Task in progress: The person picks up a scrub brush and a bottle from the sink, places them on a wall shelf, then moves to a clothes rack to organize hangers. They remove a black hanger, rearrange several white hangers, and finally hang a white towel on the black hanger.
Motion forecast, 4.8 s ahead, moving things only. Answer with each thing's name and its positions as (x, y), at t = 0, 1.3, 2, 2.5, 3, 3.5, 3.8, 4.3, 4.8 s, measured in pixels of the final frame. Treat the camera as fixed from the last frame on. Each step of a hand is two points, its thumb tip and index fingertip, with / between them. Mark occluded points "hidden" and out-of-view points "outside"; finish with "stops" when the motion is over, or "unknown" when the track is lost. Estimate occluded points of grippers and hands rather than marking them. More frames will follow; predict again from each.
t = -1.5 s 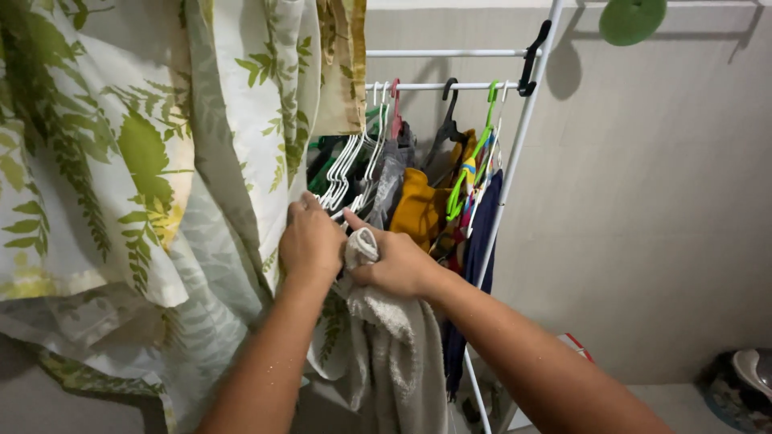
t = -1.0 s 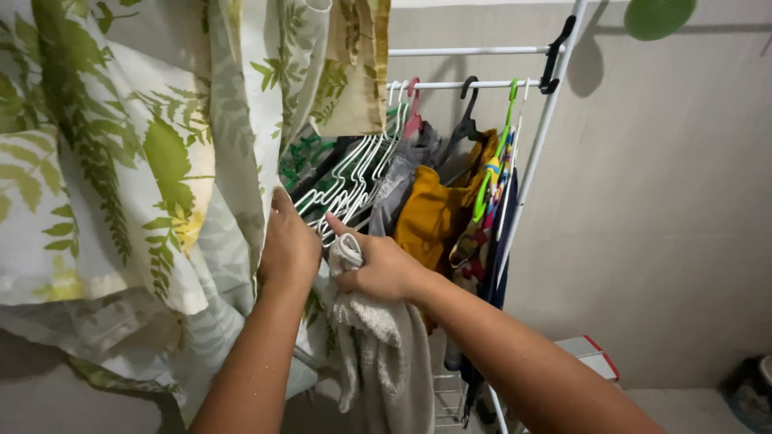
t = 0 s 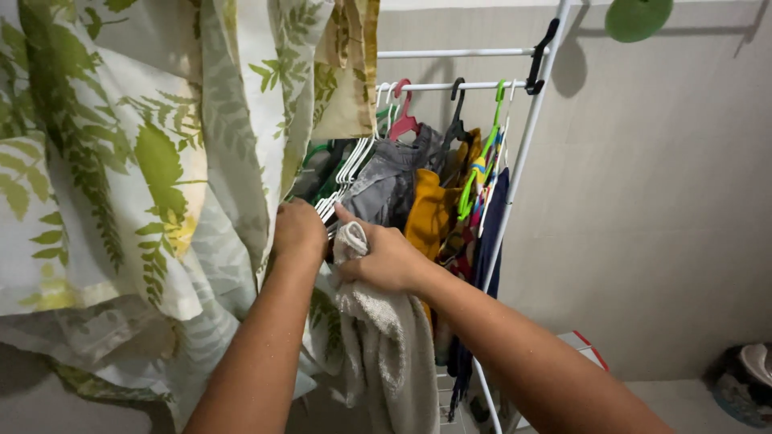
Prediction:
white ribbed towel: (386, 335) (404, 334) (398, 344) (426, 397) outside outside outside outside outside
black plastic hanger: hidden hidden hidden (399, 248) (475, 311) (558, 302) (630, 310) (629, 311) (613, 273)
bunch of white hangers: (350, 171) (344, 175) (366, 145) (366, 145) (366, 145) (366, 145) (366, 145) (366, 145) hidden
left hand: (304, 215)/(290, 203) (293, 197)/(295, 203) (330, 279)/(312, 276) (402, 323)/(388, 300) (496, 339)/(487, 320) (631, 343)/(590, 362) (679, 340)/(631, 358) (669, 332)/(658, 348) (644, 340)/(616, 356)
right hand: (342, 274)/(335, 213) (361, 274)/(358, 209) (371, 276)/(358, 247) (384, 256)/(377, 269) (505, 348)/(488, 347) (650, 408)/(629, 400) (717, 414)/(688, 403) (762, 411)/(738, 407) outside

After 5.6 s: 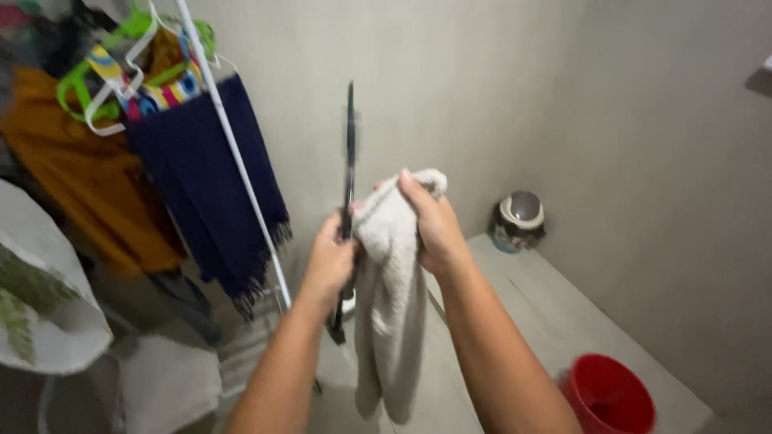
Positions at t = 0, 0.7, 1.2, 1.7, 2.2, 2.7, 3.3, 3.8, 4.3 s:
white ribbed towel: (391, 283) (356, 264) (367, 253) (389, 256) (428, 235) (406, 269) (400, 272) (403, 251) (385, 247)
black plastic hanger: (347, 211) (290, 182) (290, 164) (329, 168) (325, 189) (348, 172) (351, 184) (379, 202) (341, 177)
left hand: (359, 234)/(360, 209) (309, 211)/(311, 200) (322, 184)/(315, 166) (359, 204)/(351, 186) (347, 212)/(340, 205) (362, 190)/(361, 191) (365, 195)/(369, 197) (407, 224)/(391, 197) (358, 208)/(359, 187)
right hand: (407, 172)/(384, 183) (517, 164)/(488, 165) (449, 174)/(445, 172) (398, 202)/(393, 191) (470, 141)/(463, 140) (442, 170)/(417, 175) (412, 210)/(403, 210) (439, 171)/(417, 167) (430, 182)/(434, 178)

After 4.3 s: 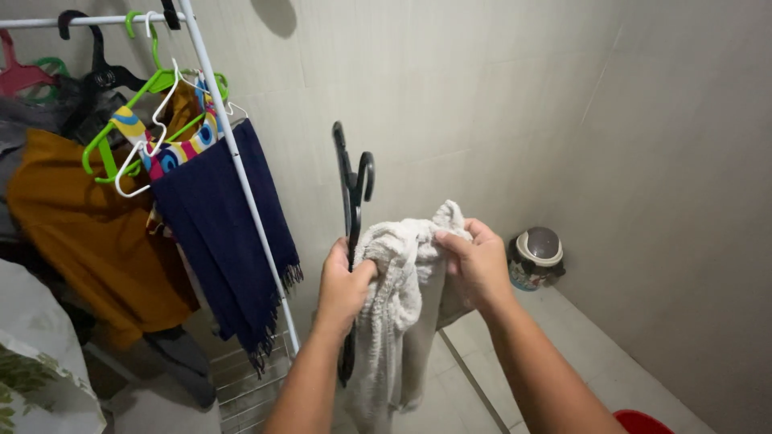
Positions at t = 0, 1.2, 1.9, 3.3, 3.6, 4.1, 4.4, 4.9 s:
white ribbed towel: (401, 301) (388, 294) (393, 294) (413, 295) (413, 305) (406, 324) (409, 303) (409, 250)
black plastic hanger: (351, 229) (307, 221) (328, 227) (375, 234) (318, 225) (388, 225) (380, 172) (336, 65)
left hand: (371, 261)/(370, 238) (332, 264)/(334, 241) (350, 276)/(348, 250) (401, 267)/(390, 259) (345, 245)/(339, 239) (415, 261)/(404, 245) (408, 199)/(405, 188) (373, 79)/(374, 76)
right hand: (445, 231)/(448, 225) (458, 211)/(437, 221) (445, 219)/(437, 176) (424, 208)/(411, 209) (465, 204)/(455, 207) (421, 255)/(418, 240) (427, 234)/(414, 230) (432, 298)/(428, 282)

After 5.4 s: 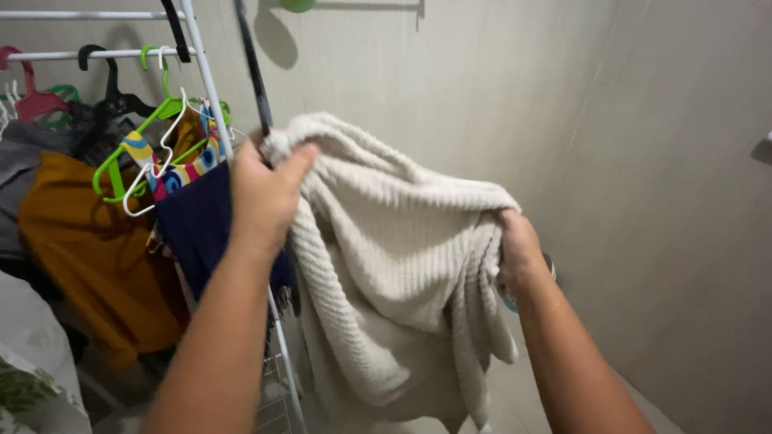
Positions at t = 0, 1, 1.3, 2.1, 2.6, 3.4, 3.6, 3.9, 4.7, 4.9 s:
white ribbed towel: (398, 265) (381, 296) (383, 285) (406, 320) (364, 286) (334, 263) (342, 239) (330, 226) (368, 258) (363, 267)
black plastic hanger: (265, 121) (317, 199) (286, 194) (355, 226) (314, 306) (289, 317) (292, 306) (297, 299) (286, 203) (308, 178)
left hand: (312, 144)/(296, 133) (353, 185)/(344, 181) (330, 203)/(318, 190) (374, 249)/(379, 233) (290, 214)/(314, 203) (216, 223)/(238, 206) (237, 210)/(260, 192) (280, 196)/(297, 174) (301, 204)/(304, 207) (301, 183)/(319, 183)
right hand: (490, 213)/(475, 212) (411, 324)/(427, 286) (461, 243)/(460, 243) (412, 227)/(412, 229) (440, 251)/(455, 254) (430, 207)/(421, 200) (454, 143)/(440, 132) (402, 132)/(403, 67) (389, 172)/(382, 171) (367, 188)/(370, 156)

